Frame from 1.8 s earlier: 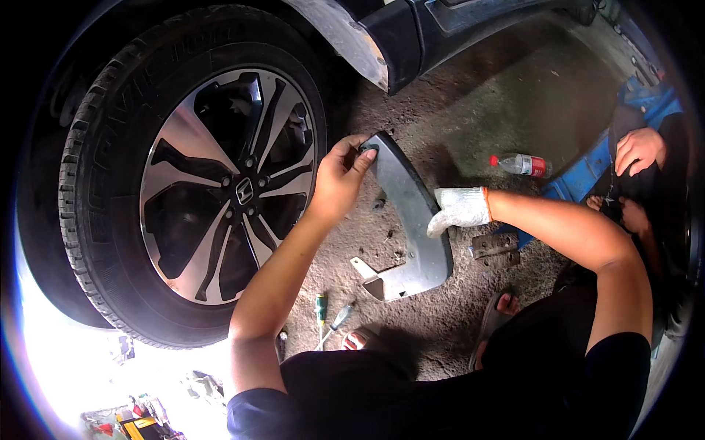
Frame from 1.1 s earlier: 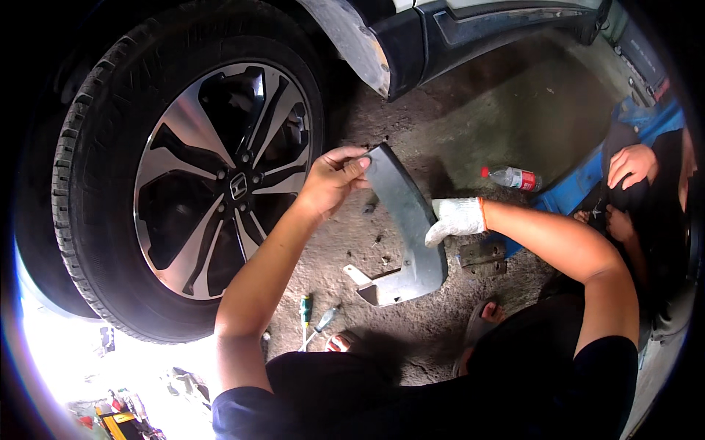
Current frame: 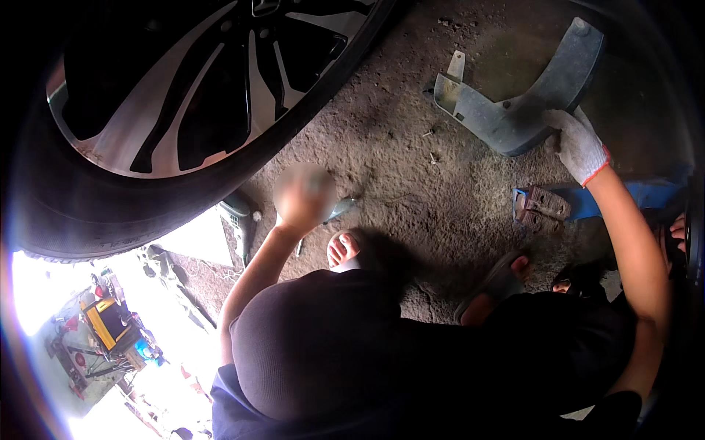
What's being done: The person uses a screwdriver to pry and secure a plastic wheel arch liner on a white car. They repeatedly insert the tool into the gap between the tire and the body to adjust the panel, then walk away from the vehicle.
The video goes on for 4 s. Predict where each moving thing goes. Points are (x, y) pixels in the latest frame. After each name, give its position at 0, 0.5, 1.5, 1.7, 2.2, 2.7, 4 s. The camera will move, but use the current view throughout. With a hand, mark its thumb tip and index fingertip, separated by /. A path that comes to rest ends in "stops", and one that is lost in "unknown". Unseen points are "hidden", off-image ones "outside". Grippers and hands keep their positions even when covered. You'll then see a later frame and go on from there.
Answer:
dark gray plastic mud flap: (536, 108) (532, 114) (565, 108) (557, 104) (556, 104) (578, 68) outside
green and yellow screwdriver: (300, 244) (318, 210) (403, 72) (402, 64) (398, 57) (425, 14) outside
left hand: (322, 198)/(324, 175) (286, 212)/(279, 188) (335, 109)/(349, 84) (332, 102)/(345, 79) (331, 93)/(345, 71) (360, 57)/(369, 32) outside
right hand: (550, 111)/(548, 104) (548, 119)/(547, 104) (563, 148)/(567, 95) (555, 145)/(557, 91) (550, 141)/(556, 90) (566, 102)/(584, 70) (534, 12)/(561, 7)

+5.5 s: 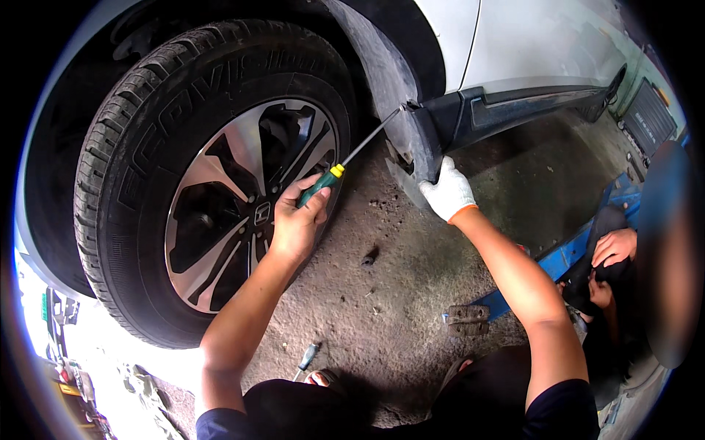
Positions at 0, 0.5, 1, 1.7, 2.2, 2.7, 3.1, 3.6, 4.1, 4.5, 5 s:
dark gray plastic mud flap: (423, 157) (420, 152) (434, 141) stops
green and yellow screwdriver: (346, 162) (351, 162) (352, 170) (351, 170) (357, 171) (360, 176) (357, 176) (357, 176) (355, 174) (347, 170) (333, 158)
left hand: (325, 192)/(322, 178) (325, 191)/(326, 178) (335, 203)/(329, 188) (325, 199)/(327, 186) (340, 209)/(333, 184) (326, 197)/(345, 202) (340, 209)/(339, 197) (329, 198)/(346, 194) (328, 193)/(341, 188) (331, 192)/(332, 179) (316, 181)/(308, 163)
right hand: (424, 182)/(443, 166) (418, 173)/(440, 159) (360, 143)/(354, 160) (384, 119)/(377, 126) (387, 122)/(382, 125) (386, 120)/(381, 124) (385, 121)/(380, 125) (387, 121)/(381, 124) (387, 119)/(381, 120) stops

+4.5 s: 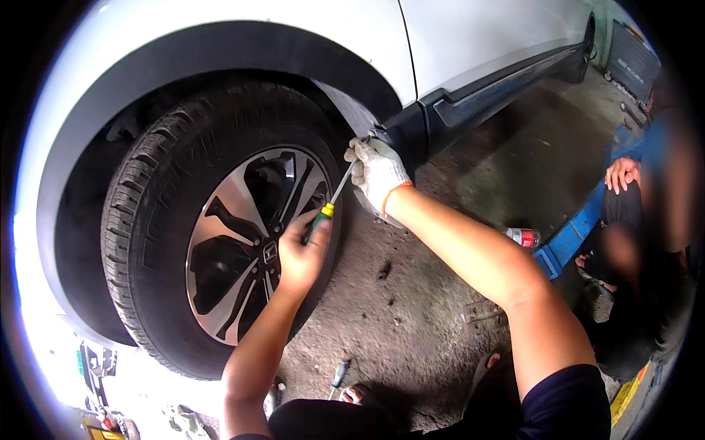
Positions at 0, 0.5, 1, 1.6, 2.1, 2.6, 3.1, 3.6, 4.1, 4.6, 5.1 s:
green and yellow screwdriver: (334, 200) (319, 192) (341, 197) (330, 193) (326, 187) (383, 152) (328, 189) (349, 181) (336, 193) (336, 202) (324, 210)
left hand: (323, 223)/(322, 212) (308, 216)/(298, 202) (325, 215)/(332, 211) (309, 206)/(324, 207) (297, 196)/(319, 204) (292, 185)/(313, 171) (259, 203)/(280, 179) (281, 207)/(307, 193) (310, 183)/(333, 169) (280, 220)/(317, 219) (310, 228)/(315, 229)
right hand: (358, 142)/(354, 145) (356, 144)/(351, 146) (361, 141)/(359, 145) (358, 137)/(353, 139) (359, 134)/(355, 139) (326, 217)/(324, 213) (314, 225)/(314, 219) (323, 232)/(320, 224) (334, 194)/(338, 188) (317, 247)/(313, 235) (344, 159)/(351, 161)

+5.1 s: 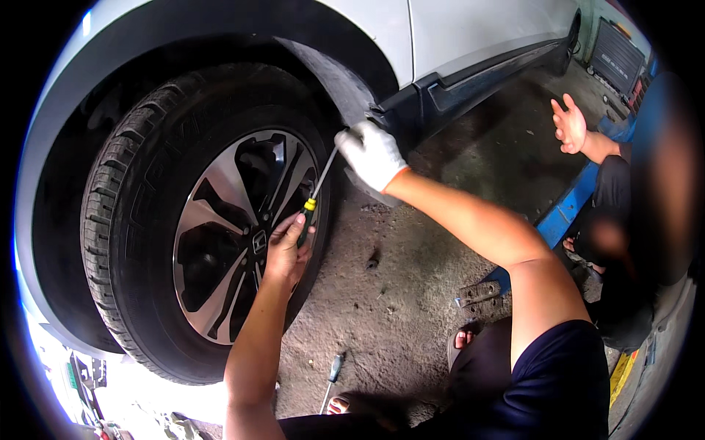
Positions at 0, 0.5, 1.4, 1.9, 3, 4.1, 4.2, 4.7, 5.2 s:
green and yellow screwdriver: (315, 195) (333, 184) (336, 189) (336, 187) (324, 181) (317, 178) stops
left hand: (300, 215)/(305, 216) (319, 205)/(322, 201) (315, 205)/(327, 214) (313, 204)/(328, 211) (312, 203)/(315, 193) (307, 193)/(309, 191) (313, 197)/(302, 180) stops
right hand: (336, 141)/(343, 144) (359, 126)/(348, 132) (354, 126)/(347, 134) (354, 126)/(348, 135) (355, 118)/(342, 125) (354, 118)/(347, 123) stops

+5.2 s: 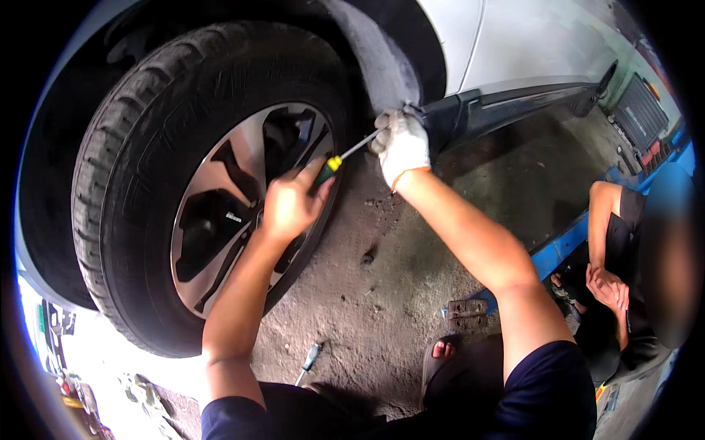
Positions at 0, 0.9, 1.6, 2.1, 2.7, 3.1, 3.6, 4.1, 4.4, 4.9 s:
dark gray plastic mud flap: (432, 141) (432, 141) (432, 141) (432, 141) (432, 141) (432, 141) (432, 141) (419, 152) (415, 152) (420, 162)
green and yellow screwdriver: (342, 158) (352, 165) (352, 163) (352, 162) (351, 152) (357, 149) (355, 161) (361, 163) (360, 164) (366, 161)
left hand: (339, 180)/(328, 160) (341, 184)/(340, 174) (343, 182)/(331, 163) (343, 184)/(331, 165) (335, 154)/(327, 151) (341, 158)/(342, 163) (336, 159)/(346, 187) (346, 164)/(352, 192) (346, 168)/(351, 195) (357, 162)/(360, 191)
right hand: (396, 112)/(387, 112) (400, 110)/(388, 110) (399, 108)/(388, 110) (398, 107)/(389, 111) (404, 121)/(400, 127) (409, 231)/(423, 234) (416, 184)/(394, 191) (419, 166)/(410, 159) (414, 172)/(408, 163) (383, 207)/(377, 196)

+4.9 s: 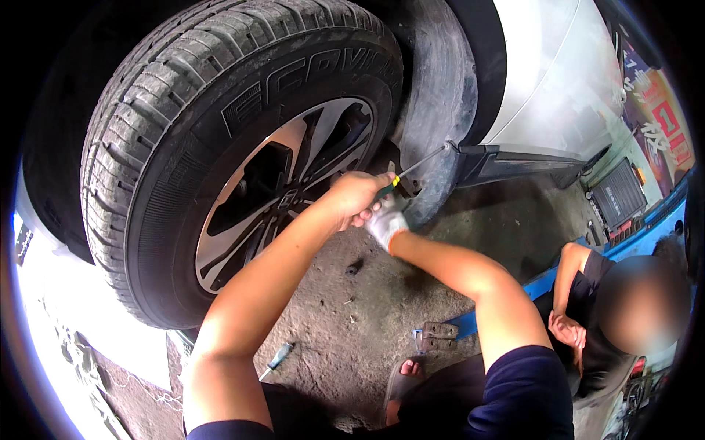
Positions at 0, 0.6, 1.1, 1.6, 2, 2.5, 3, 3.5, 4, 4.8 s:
dark gray plastic mud flap: (437, 190) (433, 179) (438, 173) (441, 167) (442, 168) (443, 166) (470, 169) stops
green and yellow screwdriver: (401, 176) (394, 179) (394, 177) (388, 168) (384, 175) (378, 171) (381, 165) (385, 167) hidden hidden
left hand: (393, 174)/(386, 200) (389, 178)/(384, 203) (388, 179)/(376, 199) (375, 182)/(368, 166) (360, 168)/(365, 185) (357, 168)/(362, 184) (365, 162)/(358, 149) (343, 152)/(348, 150) (353, 158)/(353, 136) (329, 154)/(347, 151)
right hand: (377, 224)/(373, 214) (392, 179)/(383, 183) (409, 200)/(408, 188) (406, 190)/(409, 177) (409, 189)/(412, 177) (409, 189)/(411, 178) (405, 153)/(388, 157) (371, 163)/(368, 179) (358, 187)/(355, 180) (342, 199)/(340, 193)

